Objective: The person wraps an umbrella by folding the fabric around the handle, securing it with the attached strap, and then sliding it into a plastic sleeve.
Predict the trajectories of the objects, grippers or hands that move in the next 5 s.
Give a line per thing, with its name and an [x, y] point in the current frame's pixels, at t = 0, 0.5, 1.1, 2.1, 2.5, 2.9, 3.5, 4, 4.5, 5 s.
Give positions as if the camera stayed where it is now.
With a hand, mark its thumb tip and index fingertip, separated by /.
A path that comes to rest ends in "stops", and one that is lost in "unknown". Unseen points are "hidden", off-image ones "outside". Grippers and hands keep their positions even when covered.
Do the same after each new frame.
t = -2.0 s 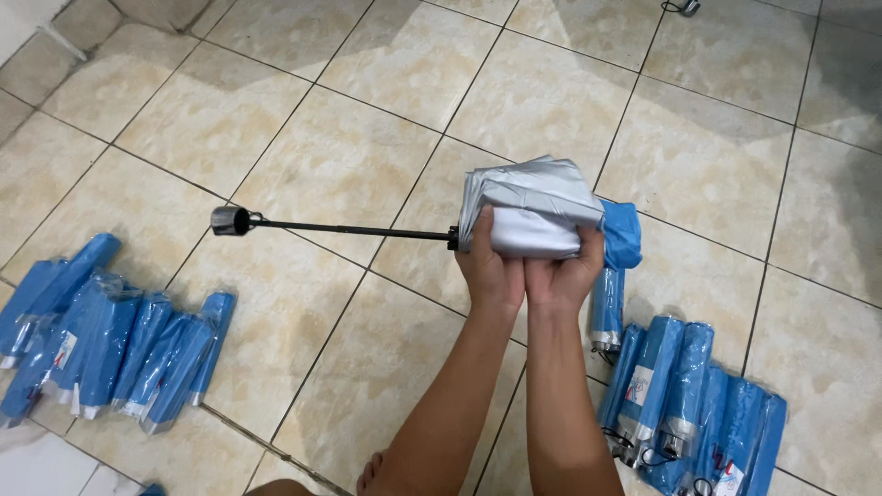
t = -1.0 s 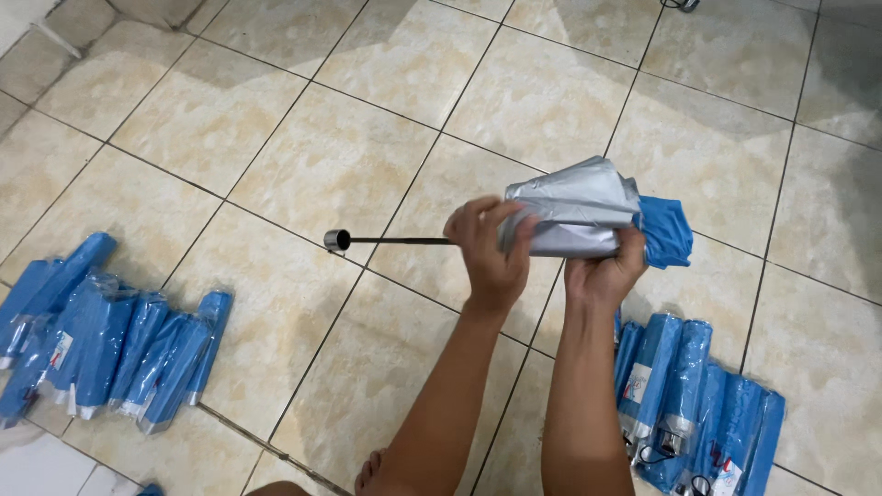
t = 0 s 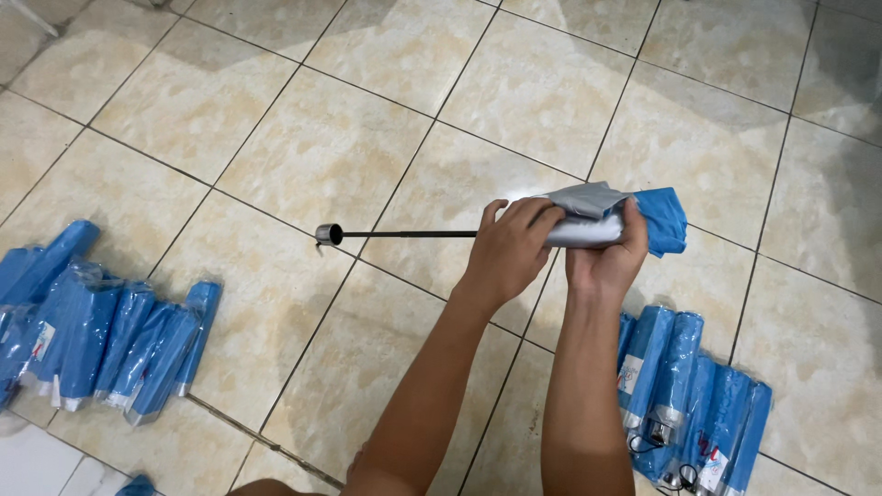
silver and blue folding umbrella: [576, 220] [576, 216] [545, 222] [473, 229] [481, 234] [495, 243] [495, 265] [493, 260] [492, 256] [495, 266]
left hand: [544, 246]/[560, 214] [539, 224]/[555, 202] [513, 229]/[513, 213] [457, 233]/[458, 218] [458, 240]/[465, 218] [471, 245]/[480, 220] [467, 267]/[485, 239] [460, 257]/[474, 234] [467, 264]/[466, 247] [471, 275]/[468, 258]
right hand: [627, 198]/[617, 190] [631, 193]/[606, 190] [598, 201]/[570, 189] [474, 254]/[466, 211] [495, 241]/[493, 213] [512, 254]/[528, 229] [517, 278]/[521, 261] [528, 276]/[523, 260] [544, 264]/[522, 226] [544, 271]/[528, 243]

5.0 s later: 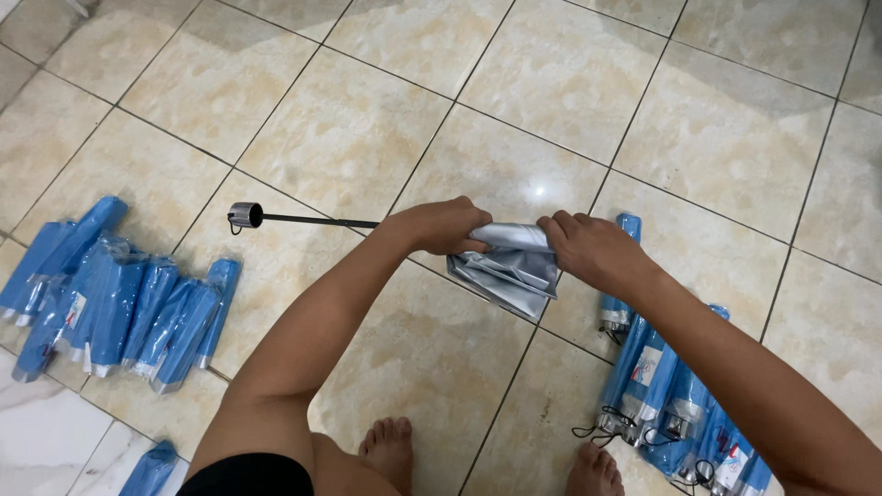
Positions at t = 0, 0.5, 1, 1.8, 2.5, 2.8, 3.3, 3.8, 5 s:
silver and blue folding umbrella: [510, 248] [517, 257] [518, 257] [518, 249] [529, 247] [531, 222] [532, 192] [536, 175] [540, 221]
left hand: [485, 255]/[482, 238] [489, 264]/[485, 244] [487, 264]/[484, 243] [492, 255]/[474, 238] [508, 243]/[484, 249] [504, 228]/[481, 227] [519, 201]/[493, 209] [508, 185]/[485, 192] [523, 231]/[500, 233]
right hand: [560, 254]/[545, 225] [565, 273]/[549, 249] [560, 273]/[551, 249] [555, 275]/[556, 254] [567, 263]/[566, 239] [578, 217]/[598, 174] [533, 221]/[537, 225] [557, 242]/[572, 247] [572, 252]/[561, 229]

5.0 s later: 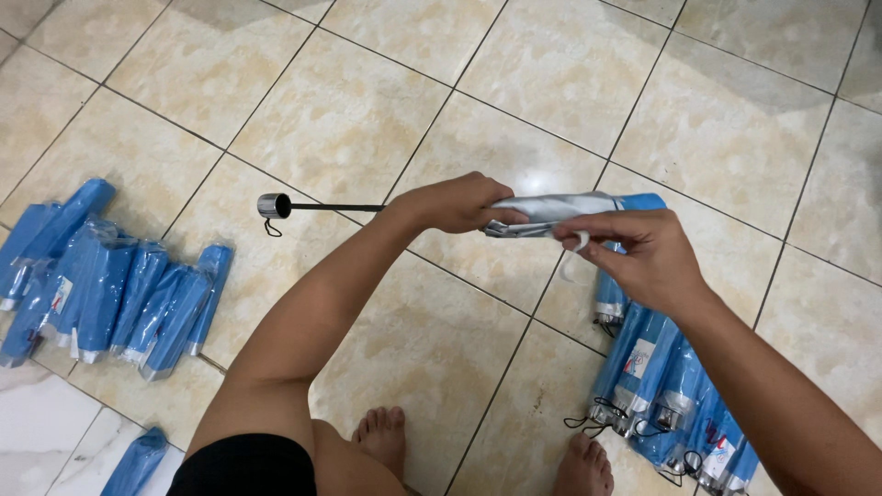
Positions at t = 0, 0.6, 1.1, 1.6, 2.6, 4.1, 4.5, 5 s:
silver and blue folding umbrella: [540, 212] [560, 270] [569, 270] [576, 274] [545, 187] [557, 231] [593, 196] [644, 213]
left hand: [522, 222]/[498, 224] [530, 267]/[523, 260] [557, 264]/[519, 264] [560, 267]/[520, 264] [507, 178]/[489, 212] [551, 230]/[518, 230] [557, 200]/[531, 221] [607, 281]/[606, 158]
right hand: [572, 244]/[561, 221] [580, 212]/[590, 254] [583, 215]/[590, 253] [569, 244]/[572, 233] [577, 222]/[562, 219] [566, 224]/[566, 214] [720, 211]/[760, 90] [596, 233]/[632, 197]

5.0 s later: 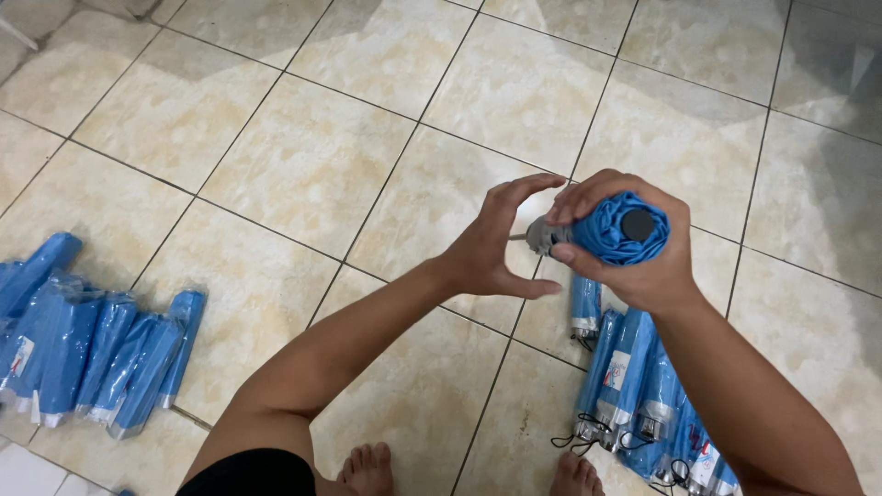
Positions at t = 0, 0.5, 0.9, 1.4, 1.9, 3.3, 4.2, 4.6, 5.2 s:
silver and blue folding umbrella: [586, 231] [581, 239] [580, 252] [566, 231] [563, 213] [463, 291] stops
blue plastic umbrella sleeve: [181, 344] [181, 344] [181, 344] [181, 344] [181, 344] [181, 344] [181, 344] [176, 335] [279, 264]
left hand: [565, 297]/[552, 182] [591, 293]/[594, 268] [569, 309]/[570, 289] [570, 255]/[549, 246] [574, 229]/[593, 224] [446, 286]/[446, 268] [178, 377]/[106, 374] [208, 380]/[161, 370] [276, 292]/[261, 270]
right hand: [546, 253]/[574, 217] [544, 238]/[568, 229] [527, 288]/[542, 267] [513, 198]/[525, 223] [518, 167]/[537, 210] [489, 270]/[491, 247] [297, 349]/[287, 334] [340, 333]/[329, 322] [350, 287]/[332, 264]

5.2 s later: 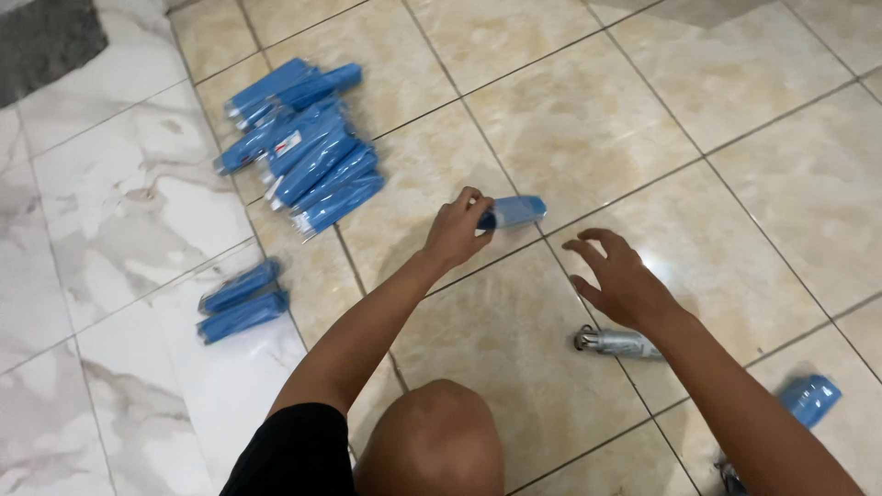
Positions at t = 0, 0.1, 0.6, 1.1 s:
blue plastic umbrella sleeve: [511, 212] [550, 232] [746, 338] [770, 398]
left hand: [489, 232]/[491, 206] [540, 244]/[549, 218] [736, 347]/[789, 304] [768, 367]/[774, 348]
right hand: [574, 279]/[568, 248] [606, 277]/[605, 238] [756, 335]/[754, 327] [781, 378]/[786, 359]

